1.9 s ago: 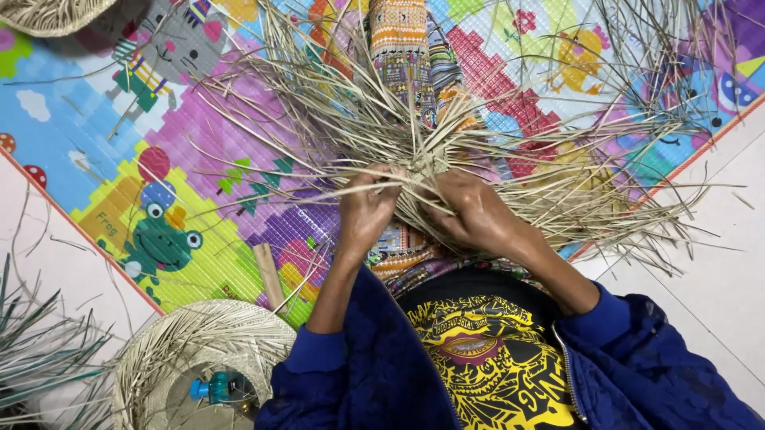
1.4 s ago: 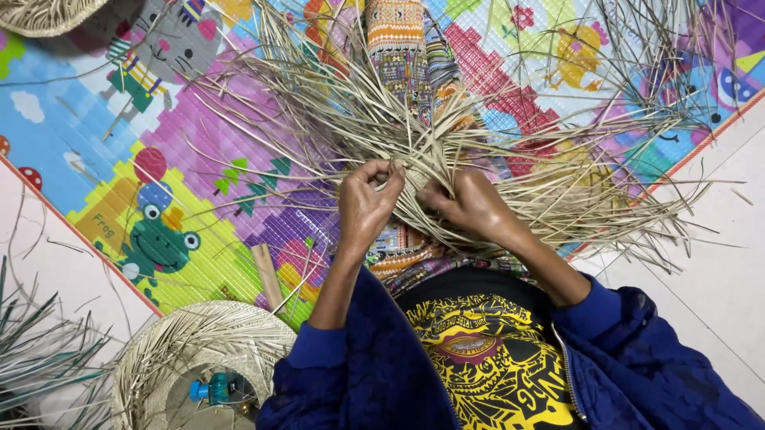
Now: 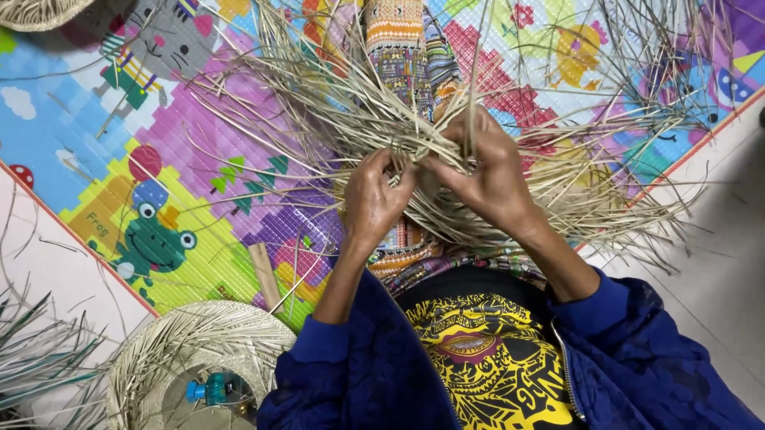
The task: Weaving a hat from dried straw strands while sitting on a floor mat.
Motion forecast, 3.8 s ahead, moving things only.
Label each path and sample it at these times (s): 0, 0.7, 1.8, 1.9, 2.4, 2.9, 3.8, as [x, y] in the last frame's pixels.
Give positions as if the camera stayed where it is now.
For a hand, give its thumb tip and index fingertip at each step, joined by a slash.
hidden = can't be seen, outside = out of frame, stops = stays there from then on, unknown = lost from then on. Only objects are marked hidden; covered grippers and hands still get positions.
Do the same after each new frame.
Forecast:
left hand: [408, 166]/[405, 163] [401, 171]/[401, 171] [411, 170]/[404, 169] [412, 171]/[404, 161] [387, 147]/[386, 146] [293, 167]/[296, 169] [382, 187]/[388, 178]
right hand: [431, 165]/[441, 149] [422, 182]/[436, 175] unknown

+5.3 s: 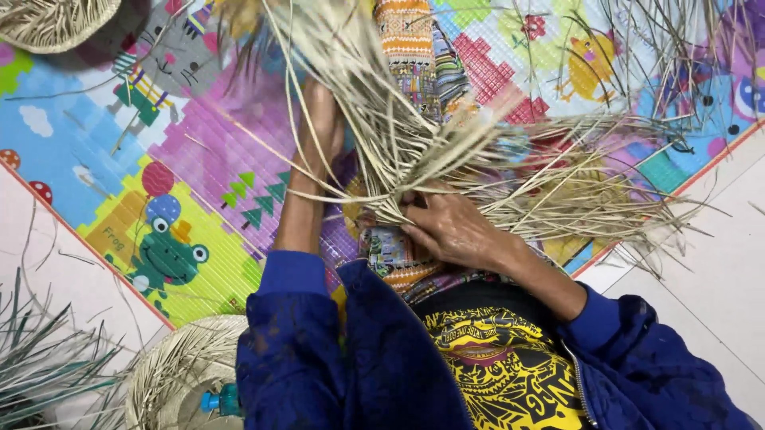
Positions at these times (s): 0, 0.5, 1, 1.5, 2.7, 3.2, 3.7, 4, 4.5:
partly woven straw hat with long loose strands: [409, 177] [396, 161] [397, 155] [402, 154] [425, 163] [412, 164] [418, 155] [416, 151] [407, 165]
left hand: [325, 75]/[346, 72] [316, 185]/[317, 176] [371, 164]/[364, 175] [366, 160]/[361, 172] [382, 173]/[372, 175] [373, 178]/[352, 178] [373, 176]/[367, 170] [372, 174]/[366, 179] [376, 170]/[373, 170]
right hand: [405, 224]/[414, 227] [390, 205]/[400, 202] [406, 217]/[414, 206] [430, 219]/[440, 154] [501, 238]/[490, 210] [526, 232]/[533, 232] [513, 5]/outside [482, 27]/[481, 55] [523, 183]/[524, 193]

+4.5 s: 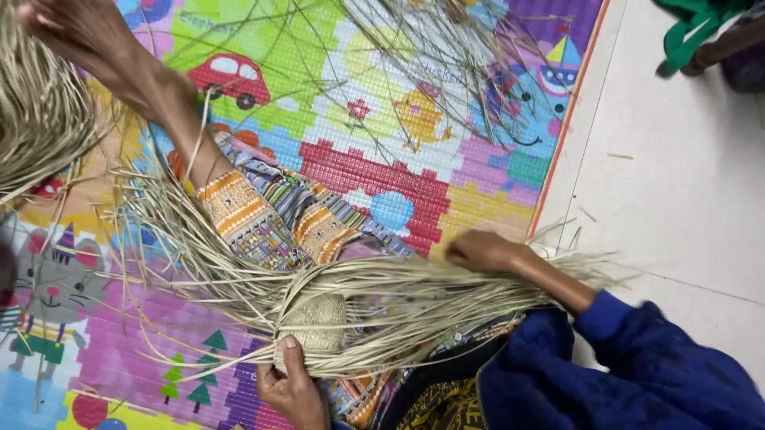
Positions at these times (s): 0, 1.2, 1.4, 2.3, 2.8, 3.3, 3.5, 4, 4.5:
partly woven straw hat with long loose strands: [314, 326] [326, 316] [330, 317] outside stops
single dried straw strand: hidden [402, 155] [403, 155] hidden hidden hidden hidden [300, 415] outside
left hand: [289, 344]/[287, 344] [311, 335]/[307, 350] [313, 334]/[309, 337] [274, 426]/[268, 411] outside/[288, 428] [344, 407]/[344, 387] [343, 426]/[346, 406] unknown
right hand: [444, 251]/[452, 256] [437, 149]/[436, 150] [439, 147]/[440, 150] unknown

